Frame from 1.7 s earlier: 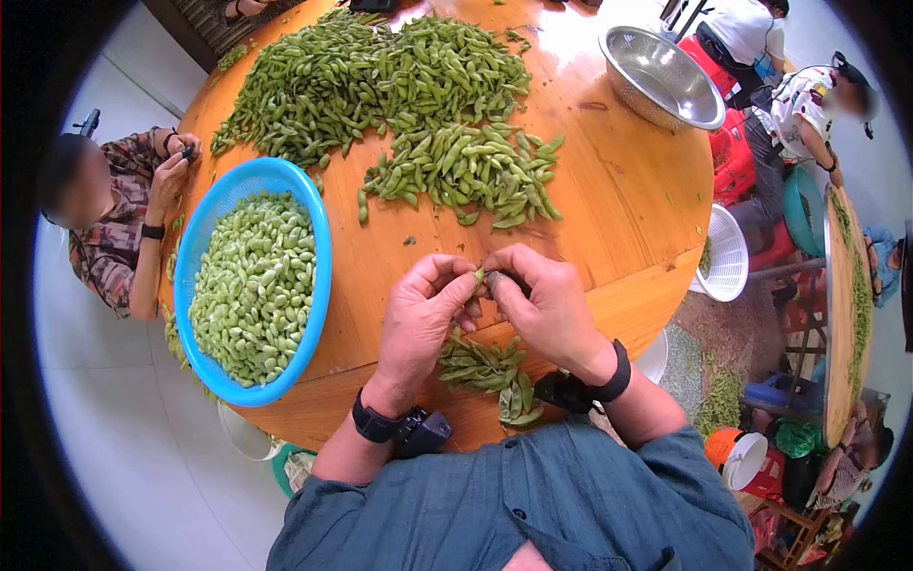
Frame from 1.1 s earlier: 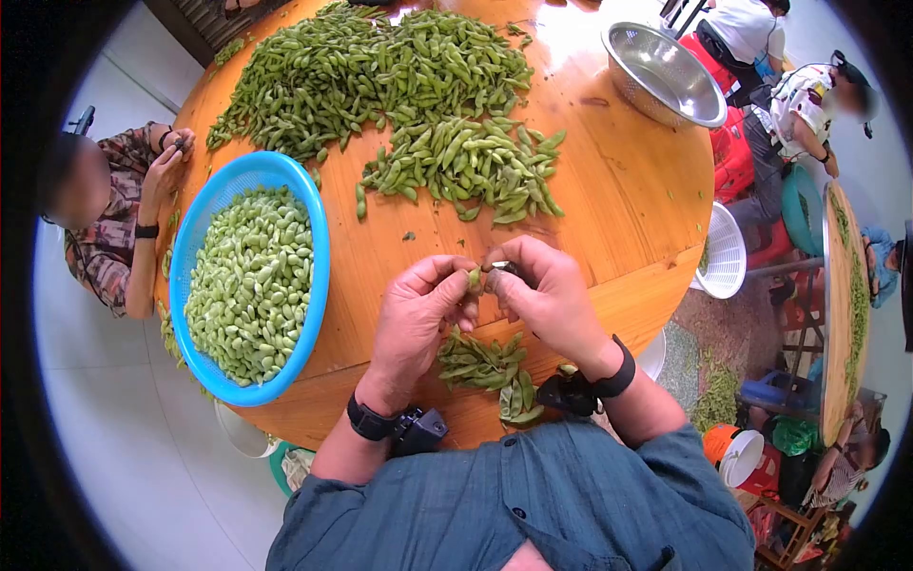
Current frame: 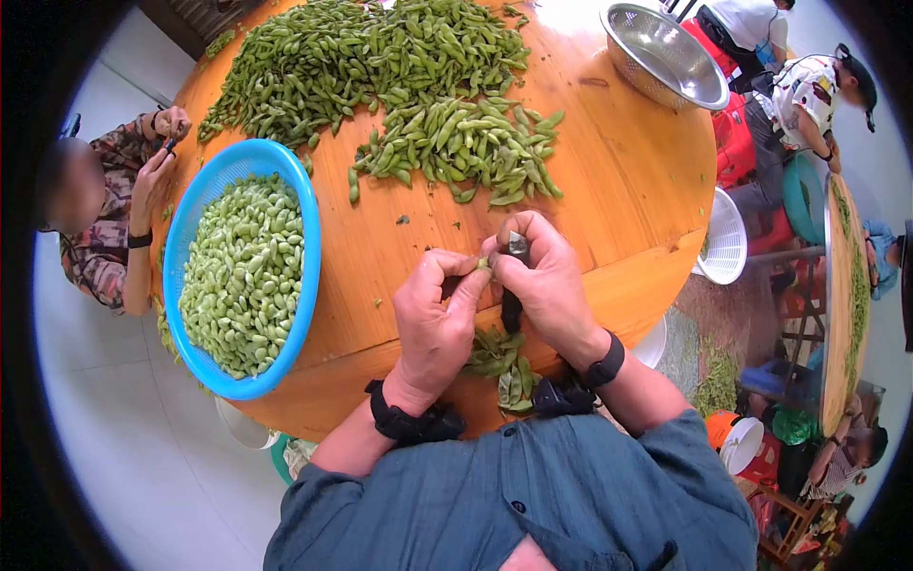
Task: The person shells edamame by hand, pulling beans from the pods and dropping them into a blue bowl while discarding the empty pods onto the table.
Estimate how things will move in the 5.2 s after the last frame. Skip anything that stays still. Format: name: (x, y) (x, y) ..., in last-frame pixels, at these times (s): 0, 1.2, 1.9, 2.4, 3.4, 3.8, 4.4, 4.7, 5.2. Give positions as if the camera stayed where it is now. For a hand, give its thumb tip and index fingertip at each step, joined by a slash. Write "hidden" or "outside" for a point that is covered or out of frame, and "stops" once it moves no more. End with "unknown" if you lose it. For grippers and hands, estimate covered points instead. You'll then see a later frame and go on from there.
small black thumb blade: (516, 250) (519, 254) (520, 257) (522, 260) (492, 286) (497, 291) (505, 298) (509, 301) (524, 255)
green edamame pod: (484, 264) (482, 270) (481, 270) (480, 271) (480, 286) (479, 287) (489, 275) hidden hidden
green edamame pod: hidden hidden hidden hidden hidden hidden hidden (521, 208) (492, 253)
left hand: (484, 273)/(469, 273) (473, 269)/(467, 265) (481, 276)/(470, 260) (466, 267)/(476, 261) (472, 275)/(469, 277) (477, 264)/(481, 273) (460, 222)/(468, 222) (510, 212)/(500, 201) (485, 265)/(480, 267)
right hand: (493, 254)/(499, 242) (491, 259)/(500, 247) (496, 260)/(507, 250) (499, 265)/(516, 255) (480, 298)/(503, 287) (486, 290)/(509, 288) (476, 337)/(492, 316) (508, 309)/(499, 294) (517, 253)/(508, 238)

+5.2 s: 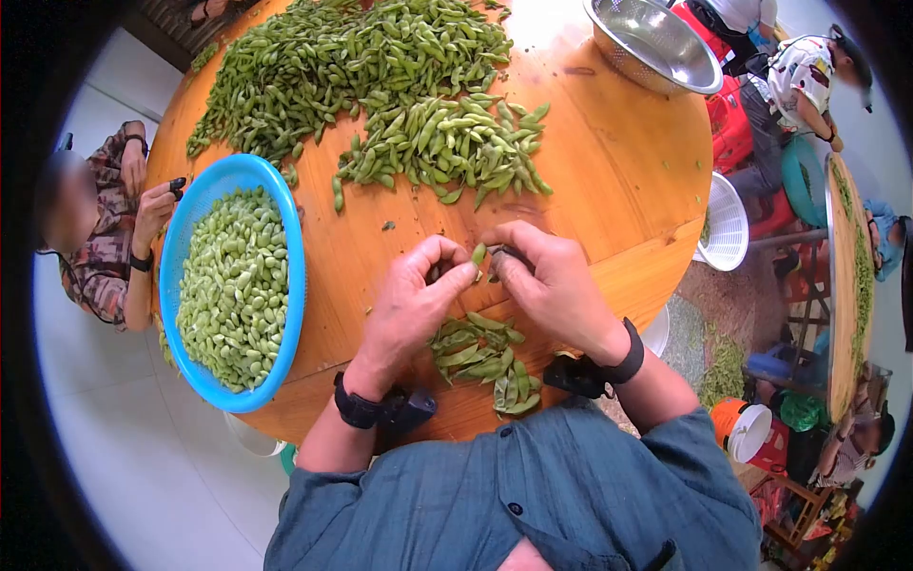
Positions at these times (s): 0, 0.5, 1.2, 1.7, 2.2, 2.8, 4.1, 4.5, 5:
small black thumb blade: (509, 257) (504, 263) (496, 272) (497, 273) (508, 269) (521, 252) (503, 257) (511, 264) (505, 265)
green edamame pod: (478, 256) (471, 275) (474, 275) (469, 279) (470, 277) (473, 277) hidden hidden hidden
small green edamame pod: hidden hidden hidden hidden hidden hidden (440, 215) (450, 214) (439, 257)
left hand: (470, 268)/(465, 270) (466, 284)/(461, 280) (467, 280)/(451, 271) (448, 271)/(457, 283) (455, 266)/(468, 275) (435, 259)/(449, 266) (435, 226)/(422, 215) (444, 215)/(434, 204) (436, 267)/(437, 261)
right hand: (502, 255)/(492, 239) (492, 279)/(490, 269) (490, 274)/(489, 270) (488, 279)/(486, 284) (469, 285)/(473, 271) (495, 261)/(499, 255) (500, 254)/(486, 245) (506, 263)/(495, 253) (498, 263)/(486, 248)

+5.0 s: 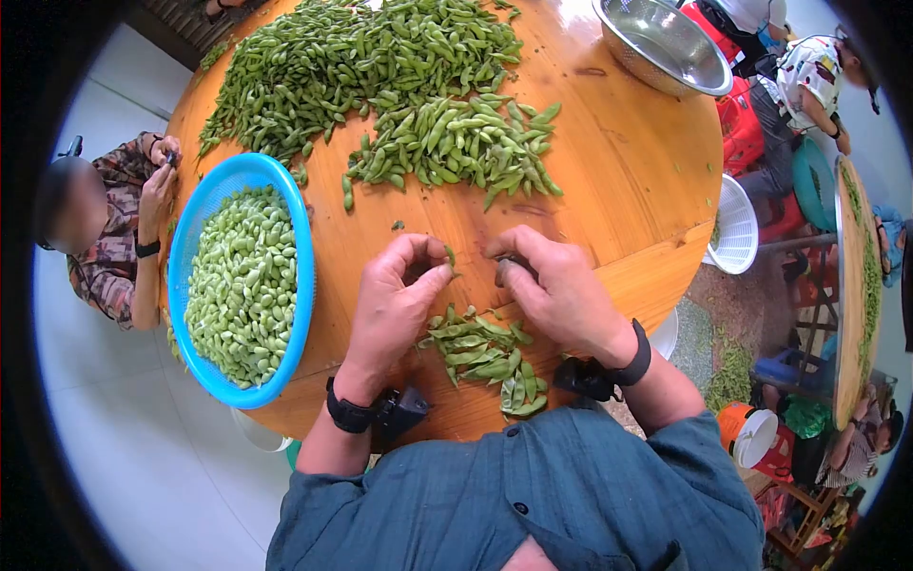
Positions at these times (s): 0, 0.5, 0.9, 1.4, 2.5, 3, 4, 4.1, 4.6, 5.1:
small black thumb blade: (514, 266) (505, 274) (502, 276) (506, 269) (506, 266) (491, 286) (500, 286) (497, 285) (498, 275) (503, 269)
small green edamame pod: (448, 257) (462, 299) (462, 299) (462, 299) hidden hidden hidden hidden hidden hidden
long green edamame pod: (348, 194) (348, 194) (396, 222) (463, 262) (483, 266) (473, 288) (472, 287) (471, 283) stops
left hand: (445, 267)/(446, 261) (438, 280)/(436, 263) (387, 220)/(377, 195) (446, 268)/(439, 259) (473, 283)/(469, 273) (457, 287)/(457, 289) (456, 264)/(468, 282) (459, 264)/(469, 281) (475, 280)/(470, 276) (463, 280)/(468, 282)
right hand: (507, 264)/(495, 249) (497, 273)/(488, 257) (503, 273)/(488, 262) (502, 268)/(491, 258) (501, 266)/(496, 253) (491, 286)/(486, 280) (490, 292)/(488, 291) (489, 287)/(487, 284) (493, 275)/(486, 275) (498, 268)/(494, 281)

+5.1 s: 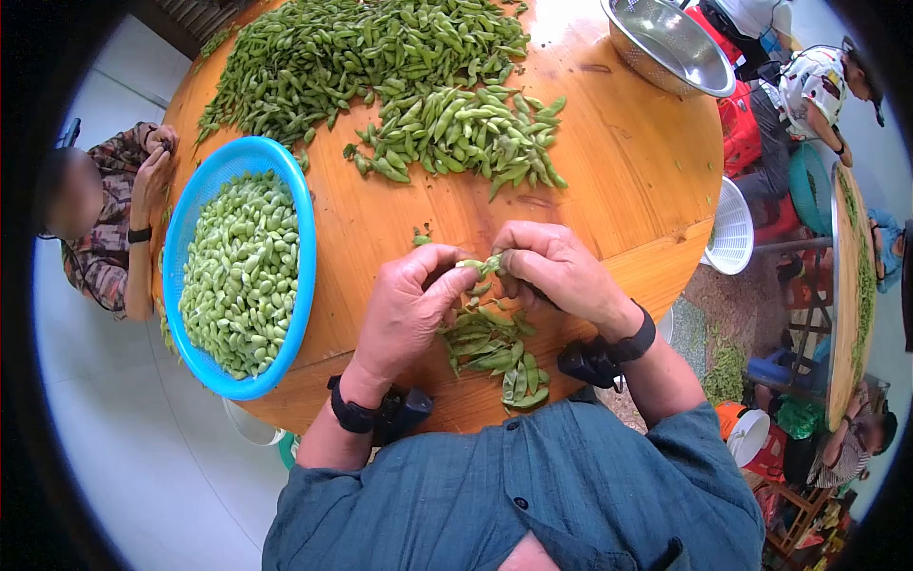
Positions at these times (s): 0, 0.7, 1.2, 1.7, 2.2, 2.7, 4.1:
small black thumb blade: (509, 258) (513, 258) (520, 249) (519, 252) (522, 259) (507, 261) (547, 234)
left hand: (469, 269)/(474, 271) (483, 285)/(476, 270) (487, 280)/(472, 275) (471, 257)/(474, 266) (473, 270)/(480, 262) (277, 280)/(281, 258) (496, 193)/(484, 186)
right hand: (505, 257)/(500, 271) (506, 263)/(504, 264) (500, 266)/(495, 245) (498, 270)/(492, 251) (502, 274)/(500, 259) (505, 259)/(507, 248) (544, 233)/(532, 225)

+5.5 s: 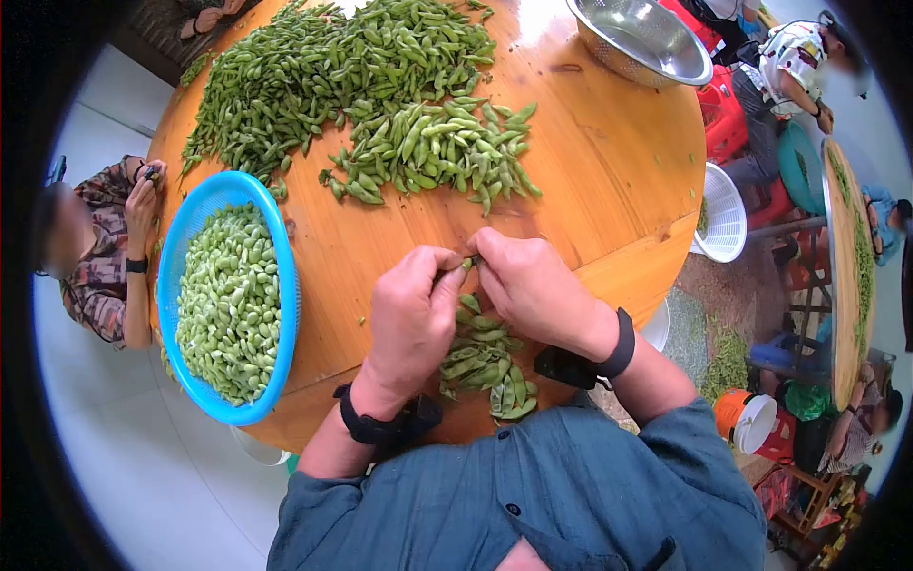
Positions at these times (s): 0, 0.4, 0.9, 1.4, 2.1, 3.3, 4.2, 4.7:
small black thumb blade: (478, 261) (484, 264) (480, 264) (496, 265) (494, 268) (518, 240) (513, 257) (502, 266)
light green edamame pod: hidden hidden hidden hidden hidden (471, 225) (468, 251) (476, 254)
left hand: (456, 271)/(450, 267) (449, 265)/(455, 267) (453, 258)/(446, 257) (449, 249)/(464, 261) (461, 256)/(471, 265) (460, 242)/(464, 238) (462, 258)/(468, 256) (469, 263)/(468, 261)
right hand: (485, 259)/(488, 255) (486, 266)/(476, 262) (480, 266)/(479, 262) (469, 273)/(482, 260) (474, 271)/(484, 261) (508, 244)/(497, 231) (505, 256)/(494, 242) (497, 265)/(487, 258)

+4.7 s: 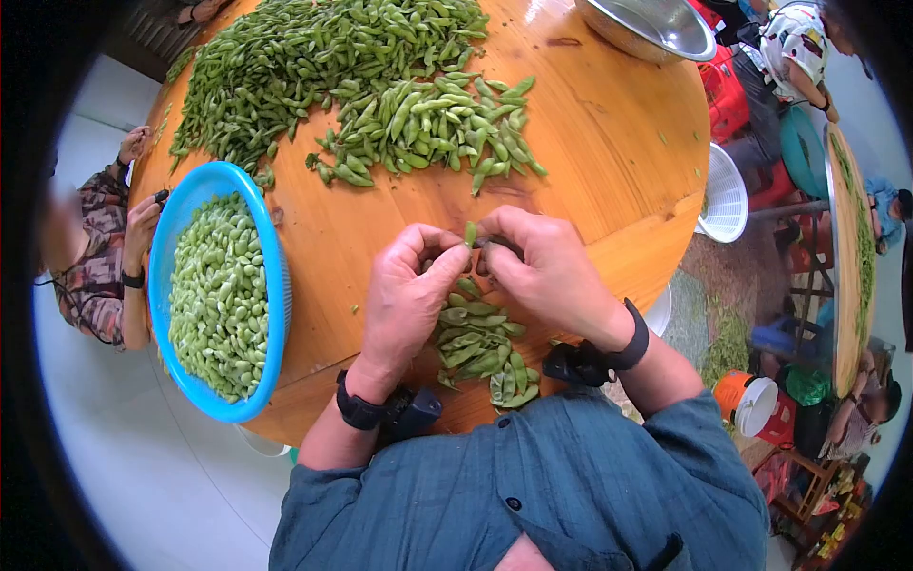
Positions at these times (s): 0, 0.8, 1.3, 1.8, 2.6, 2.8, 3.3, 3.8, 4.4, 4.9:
small black thumb blade: (499, 247) (500, 243) (494, 245) (487, 248) (489, 247) (489, 248) (504, 254) (496, 253) (476, 253) (460, 253)
light green edamame pod: (471, 236) (472, 243) (473, 257) (467, 253) (463, 250) (455, 249) (407, 233) (437, 261) (433, 281) hidden
left hand: (464, 245)/(462, 243) (466, 254)/(467, 254) (465, 268)/(464, 263) (459, 257)/(461, 262) (453, 239)/(456, 260) (440, 230)/(454, 258) (392, 210)/(417, 232) (419, 237)/(452, 268) (410, 240)/(444, 262) (417, 262)/(429, 264)
right hand: (493, 247)/(483, 239) (497, 243)/(485, 231) (486, 256)/(493, 247) (486, 249)/(478, 240) (482, 250)/(472, 250) (481, 251)/(472, 249) (488, 258)/(483, 254) (464, 263)/(456, 243) (438, 267)/(445, 261) (431, 259)/(437, 253)

